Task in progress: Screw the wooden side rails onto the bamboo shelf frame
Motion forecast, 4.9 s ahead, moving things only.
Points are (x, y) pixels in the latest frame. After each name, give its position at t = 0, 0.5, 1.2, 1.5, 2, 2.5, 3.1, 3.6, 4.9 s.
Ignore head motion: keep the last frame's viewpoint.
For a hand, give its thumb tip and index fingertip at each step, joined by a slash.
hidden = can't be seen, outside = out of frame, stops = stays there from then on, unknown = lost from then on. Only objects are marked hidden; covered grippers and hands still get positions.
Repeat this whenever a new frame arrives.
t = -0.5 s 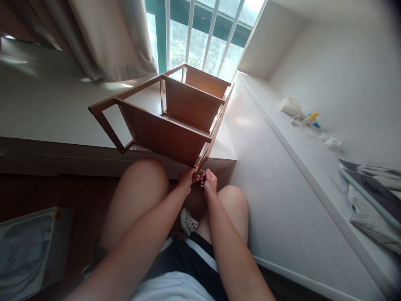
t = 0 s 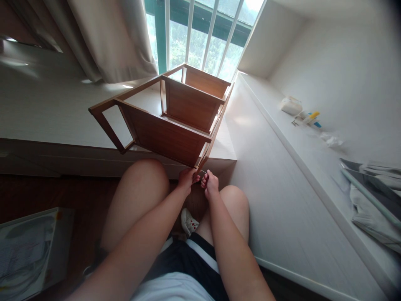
right hand: (208, 170)/(207, 178) (209, 169)/(206, 178) (208, 169)/(205, 176) (208, 168)/(205, 177) (207, 170)/(206, 179) (207, 168)/(204, 177) (207, 170)/(206, 178) (208, 170)/(207, 178) (209, 175)/(211, 171)

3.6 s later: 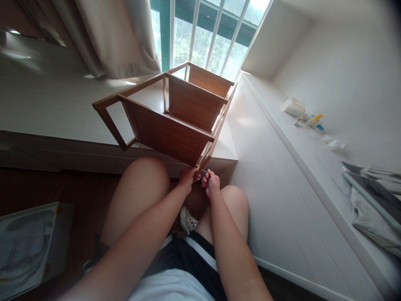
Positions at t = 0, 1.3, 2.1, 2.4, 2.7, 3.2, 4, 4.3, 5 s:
right hand: (209, 169)/(208, 177) (210, 174)/(212, 170) (208, 173)/(211, 171) (208, 173)/(211, 171) (208, 173)/(209, 173) (209, 171)/(207, 177) (209, 175)/(210, 171) stops

